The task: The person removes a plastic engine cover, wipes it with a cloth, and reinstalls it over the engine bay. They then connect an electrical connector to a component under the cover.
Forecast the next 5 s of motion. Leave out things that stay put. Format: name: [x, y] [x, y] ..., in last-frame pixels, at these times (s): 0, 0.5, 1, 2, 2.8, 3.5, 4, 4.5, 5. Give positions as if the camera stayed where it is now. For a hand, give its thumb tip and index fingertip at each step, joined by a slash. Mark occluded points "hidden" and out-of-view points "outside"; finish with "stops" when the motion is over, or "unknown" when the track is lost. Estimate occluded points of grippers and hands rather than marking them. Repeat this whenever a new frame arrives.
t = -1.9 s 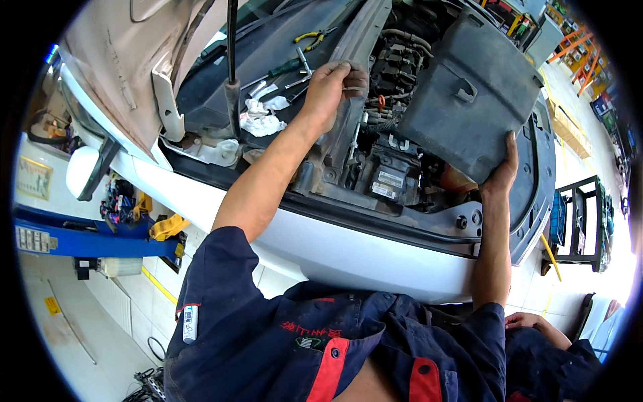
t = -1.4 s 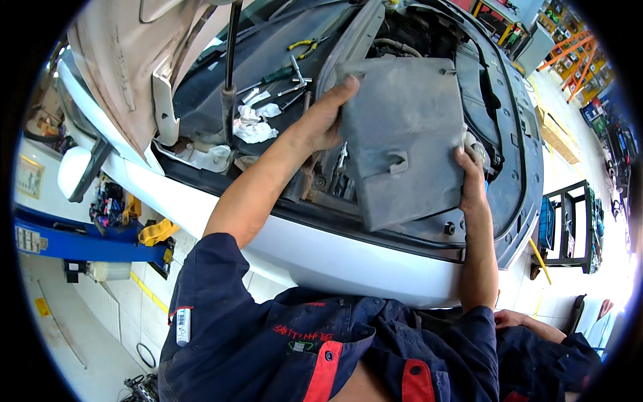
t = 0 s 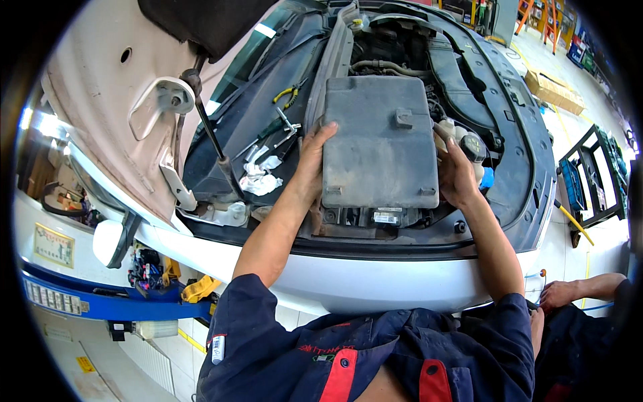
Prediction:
dark gray plastic cover: [380, 143] [387, 150] [379, 142] [401, 146] [401, 143] [384, 142] [379, 143] [383, 141] [383, 140]
left hand: [336, 124]/[349, 122] [344, 129]/[357, 140] [320, 117]/[334, 121] [336, 128]/[347, 131] [341, 124]/[348, 140] [319, 125]/[331, 131] [318, 120]/[334, 124] [329, 118]/[342, 130] [331, 115]/[347, 131]
right hand: [451, 138]/[430, 132] [458, 144]/[445, 127] [441, 145]/[433, 134] [453, 137]/[438, 134] [453, 137]/[440, 130] [441, 143]/[433, 138] [437, 143]/[426, 140] [444, 143]/[434, 139] [445, 142]/[435, 138]

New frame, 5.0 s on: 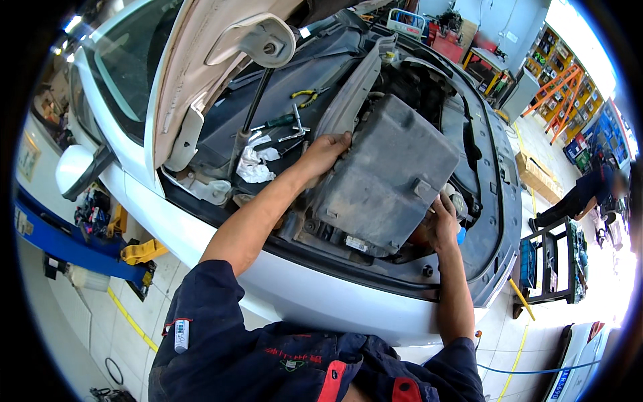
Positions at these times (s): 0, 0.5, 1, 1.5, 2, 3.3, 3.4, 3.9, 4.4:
dark gray plastic cover: [385, 173] [384, 173] [384, 174] [386, 173] [374, 172] [362, 184] [375, 188] [371, 185] [368, 181]
left hand: [348, 133]/[355, 152] [351, 132]/[358, 152] [351, 134]/[356, 153] [344, 138]/[348, 147] [326, 128]/[336, 137] [300, 141]/[289, 143] [315, 147]/[302, 147] [317, 140]/[306, 142] [315, 142]/[315, 142]
right hand: [437, 194]/[428, 187] [436, 195]/[429, 185] [436, 196]/[429, 185] [431, 195]/[424, 190] [425, 191]/[417, 183] [420, 196]/[420, 187] [427, 197]/[426, 189] [409, 201]/[421, 186] [408, 199]/[420, 185]

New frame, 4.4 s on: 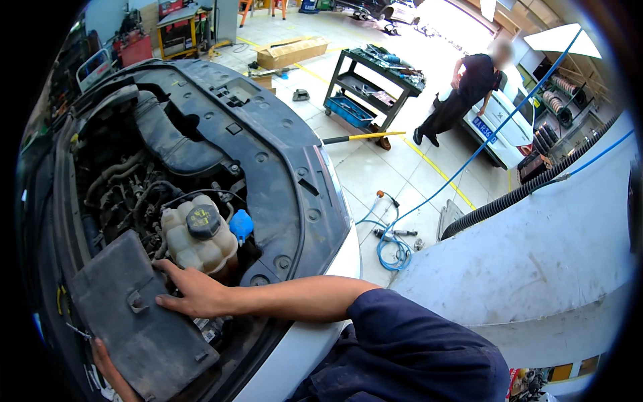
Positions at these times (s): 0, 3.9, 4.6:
dark gray plastic cover: [139, 317] [147, 292] [413, 384]
left hand: [97, 342]/[98, 333] [105, 356]/[85, 331] [131, 296]/[124, 283]
right hand: [161, 300]/[156, 263] [164, 261]/[145, 220] [440, 384]/[426, 380]

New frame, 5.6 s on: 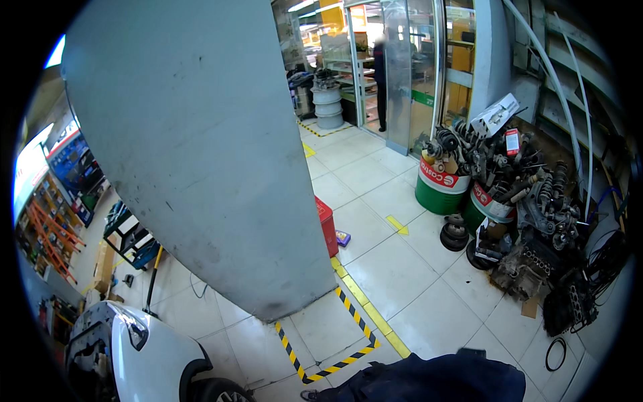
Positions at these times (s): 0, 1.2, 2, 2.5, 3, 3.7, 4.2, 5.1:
dark gray plastic cover: hidden [165, 373] outside outside [125, 396] [123, 392] [131, 397] [145, 401]
left hand: [269, 378]/[271, 379] outside unknown
right hand: [434, 369]/[443, 365] [175, 359]/[174, 349] [105, 385]/[113, 392] [121, 389]/[131, 389] [115, 381]/[121, 383] [116, 374]/[122, 376] [124, 383]/[127, 381] [142, 380]/[133, 381]

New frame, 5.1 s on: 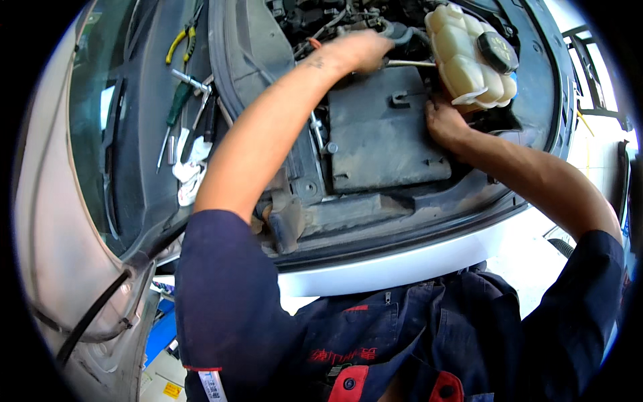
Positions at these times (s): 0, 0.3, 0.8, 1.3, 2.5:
dark gray plastic cover: [384, 131] [388, 136] [398, 134] [405, 130] [389, 129]
left hand: [379, 59]/[385, 50] [365, 64]/[373, 61] [375, 46]/[378, 46] [389, 35]/[391, 30] [377, 55]/[371, 52]
right hand: [435, 138]/[429, 99] [418, 105]/[433, 98] [433, 98]/[437, 107] [439, 99]/[442, 114] [423, 106]/[423, 101]

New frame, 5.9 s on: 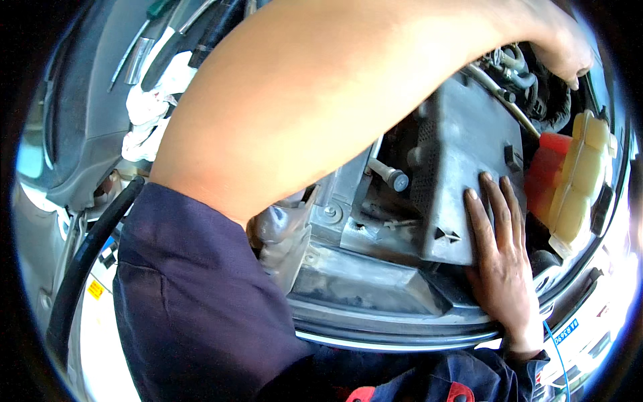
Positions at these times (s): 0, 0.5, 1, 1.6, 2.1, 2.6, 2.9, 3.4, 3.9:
dark gray plastic cover: [470, 166] [464, 166] [460, 170] [456, 186] [460, 175] [460, 175] [466, 170] [450, 160] [473, 143]
right hand: [479, 256]/[470, 191] [485, 264]/[470, 203] [483, 262]/[487, 205] [408, 326]/[418, 311] [423, 319]/[423, 298] [429, 309]/[419, 291] [457, 274]/[465, 216] [445, 220]/[438, 169] [512, 227]/[501, 182]

